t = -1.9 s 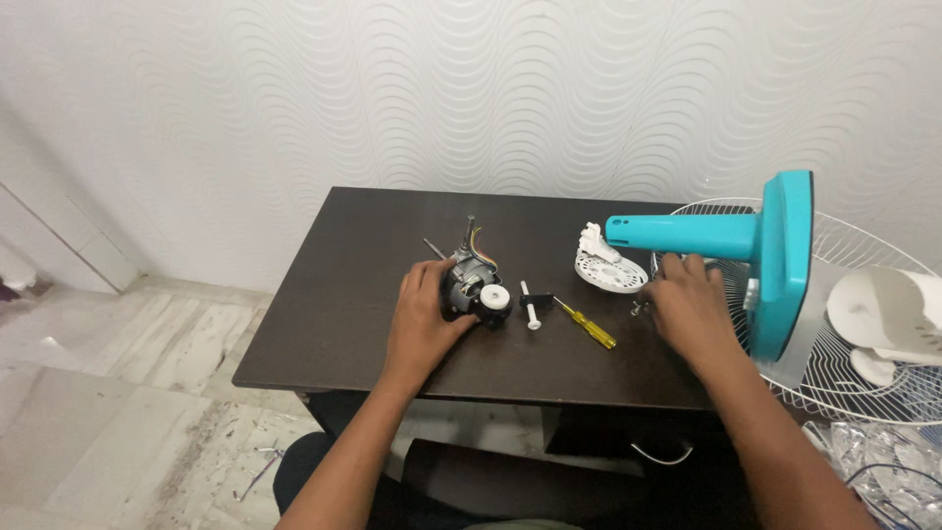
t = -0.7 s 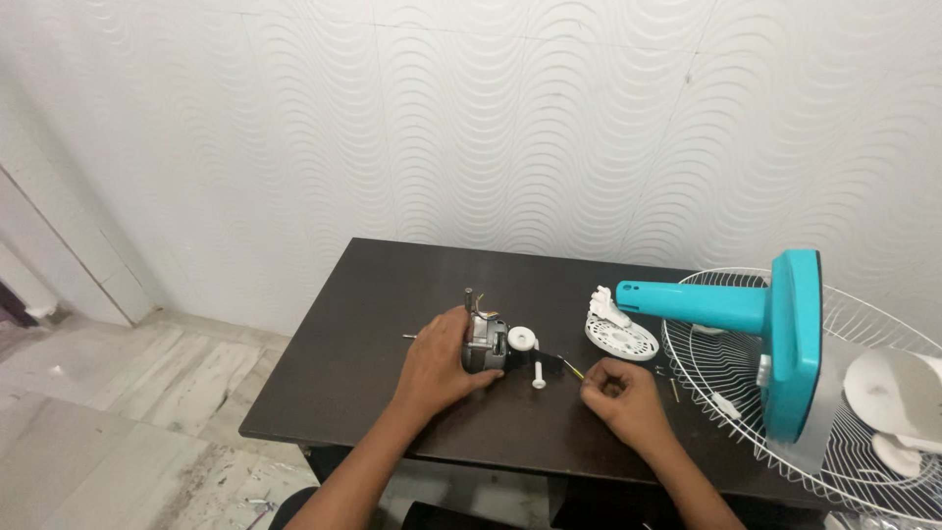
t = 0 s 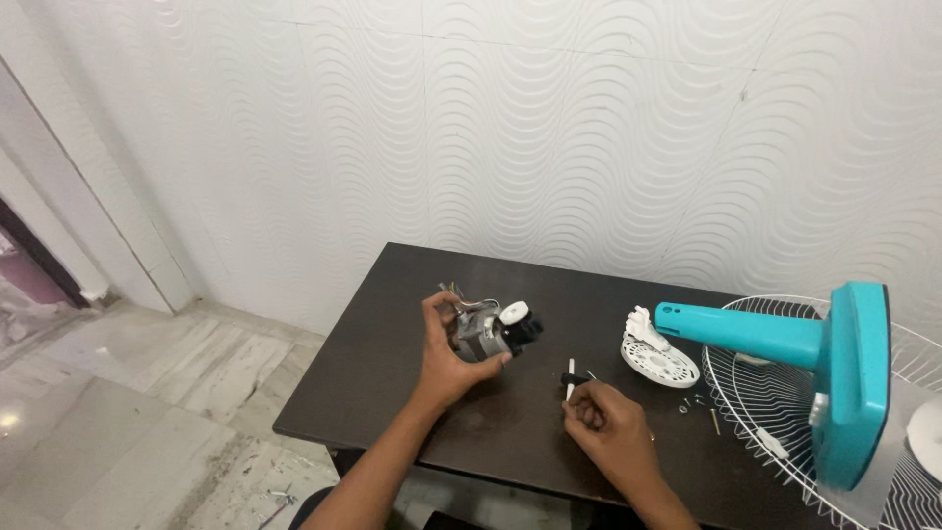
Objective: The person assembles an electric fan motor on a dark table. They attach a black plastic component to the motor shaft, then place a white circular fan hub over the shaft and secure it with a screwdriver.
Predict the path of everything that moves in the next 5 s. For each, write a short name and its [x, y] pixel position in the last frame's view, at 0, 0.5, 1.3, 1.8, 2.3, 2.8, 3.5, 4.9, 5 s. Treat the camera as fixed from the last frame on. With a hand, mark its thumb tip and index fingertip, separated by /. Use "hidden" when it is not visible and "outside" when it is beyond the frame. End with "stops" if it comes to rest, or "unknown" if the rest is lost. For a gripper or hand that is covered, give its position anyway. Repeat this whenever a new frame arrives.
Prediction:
metal fan motor with black gearbox: [487, 333] [458, 309] [464, 313] [514, 360] [523, 354] [526, 353] [517, 356] [502, 345] [505, 345]
left hand: [508, 353]/[459, 297] [450, 326]/[436, 272] [456, 328]/[453, 288] [514, 376]/[511, 320] [525, 370]/[527, 319] [529, 374]/[527, 329] [521, 386]/[527, 326] [517, 378]/[506, 314] [515, 373]/[506, 314]
right hand: [565, 410]/[573, 403] [560, 399]/[557, 386] [540, 404]/[540, 392] [543, 405]/[548, 395] [550, 404]/[554, 392] [549, 402]/[555, 395] [549, 403]/[555, 393] [551, 399]/[547, 380] [545, 391]/[541, 375]

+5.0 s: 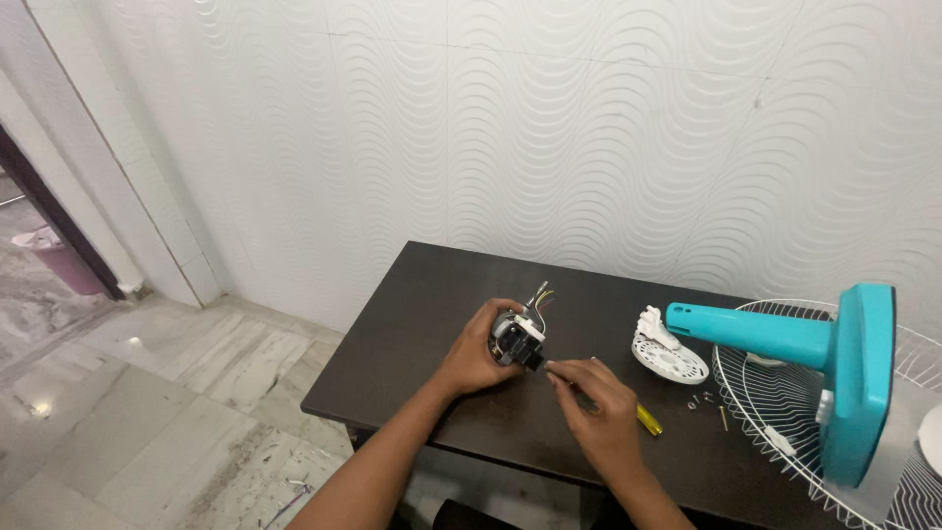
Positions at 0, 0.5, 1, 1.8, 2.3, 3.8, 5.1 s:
yellow-handled screwdriver: [645, 417] [645, 417] [645, 417] [645, 417] [645, 417] [626, 377] [577, 379]
small metal screw: [545, 368] [522, 350] [523, 345] hidden hidden hidden hidden
right hand: [554, 380]/[550, 364] [527, 352]/[527, 342] [531, 350]/[531, 342] [533, 352]/[534, 340] [536, 342]/[536, 326] [630, 382]/[630, 366] [575, 372]/[572, 356]

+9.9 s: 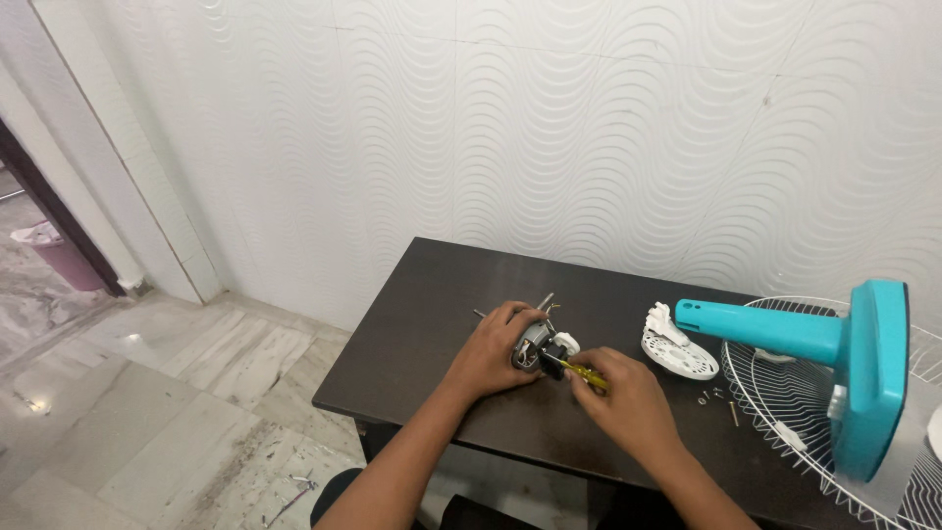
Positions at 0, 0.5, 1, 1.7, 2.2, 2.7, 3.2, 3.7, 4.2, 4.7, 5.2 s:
left hand: [543, 371]/[545, 315] [541, 372]/[544, 315] [539, 372]/[544, 315] [539, 371]/[547, 315] [542, 371]/[548, 314] [541, 370]/[546, 314] [541, 370]/[548, 313] [553, 380]/[546, 312] stops
right hand: [570, 374]/[575, 365] [571, 374]/[576, 362] [570, 352]/[569, 367] [581, 379]/[588, 368] [573, 382]/[584, 370] [572, 369]/[575, 367] [573, 373]/[582, 367] [573, 380]/[578, 364] [581, 374]/[584, 382] [586, 391]/[580, 367] [585, 381]/[583, 380]

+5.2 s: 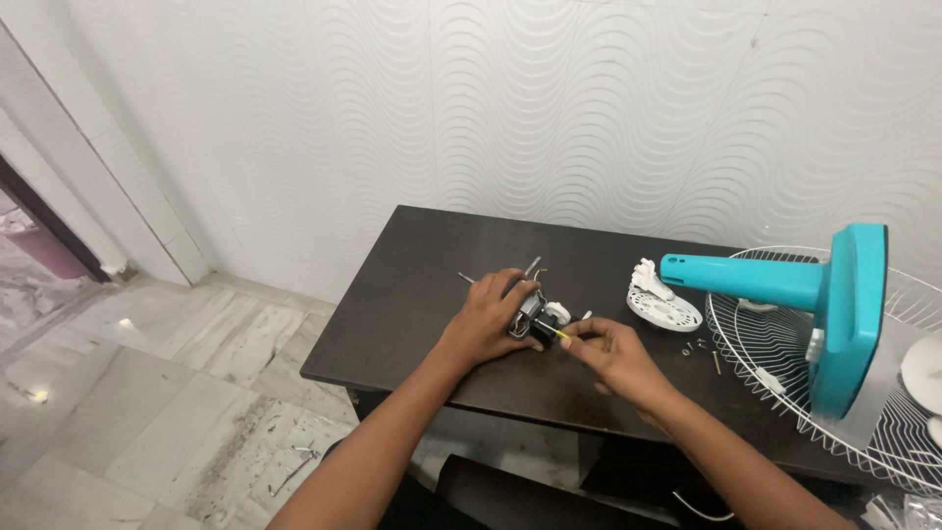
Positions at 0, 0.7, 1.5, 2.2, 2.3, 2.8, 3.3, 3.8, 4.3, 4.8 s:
right hand: [571, 346]/[570, 346] [563, 350]/[562, 338] [570, 342]/[566, 354] [555, 338]/[549, 360] [560, 344]/[553, 363] [560, 353]/[564, 339] [559, 329]/[557, 347] [562, 357]/[562, 332] [556, 340]/[557, 332] [558, 337]/[560, 333]

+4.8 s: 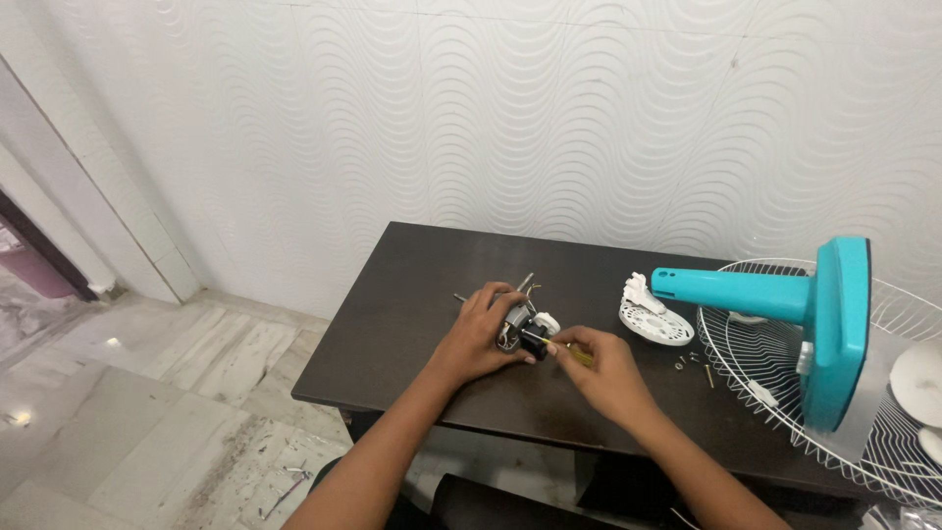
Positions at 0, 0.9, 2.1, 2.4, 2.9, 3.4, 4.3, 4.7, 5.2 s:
metal fan motor with black gearbox: [520, 327] [519, 330] [520, 328] [521, 326] [461, 306] [441, 287] stops
yellow-handled screwdriver: [564, 349] [571, 345] [559, 342] [572, 344] [611, 361] [609, 364] stops
white round perforated motor cover: [655, 318] [655, 318] [655, 318] [655, 318] [655, 318] [655, 318] [648, 323] [647, 332] [660, 345]
left hand: [535, 365]/[524, 297] [534, 368]/[525, 300] [536, 368]/[527, 297] [533, 366]/[525, 299] [466, 313]/[460, 282] [428, 271]/[434, 266] [452, 282]/[425, 273] [446, 279]/[423, 275] [445, 278]/[422, 278]
right hand: [551, 350]/[552, 345] [562, 349]/[560, 335] [556, 353]/[558, 336] [560, 339]/[560, 336] [615, 368]/[615, 357] [602, 372]/[608, 349] [649, 354]/[652, 334] [647, 352]/[651, 337] [679, 342]/[679, 339]

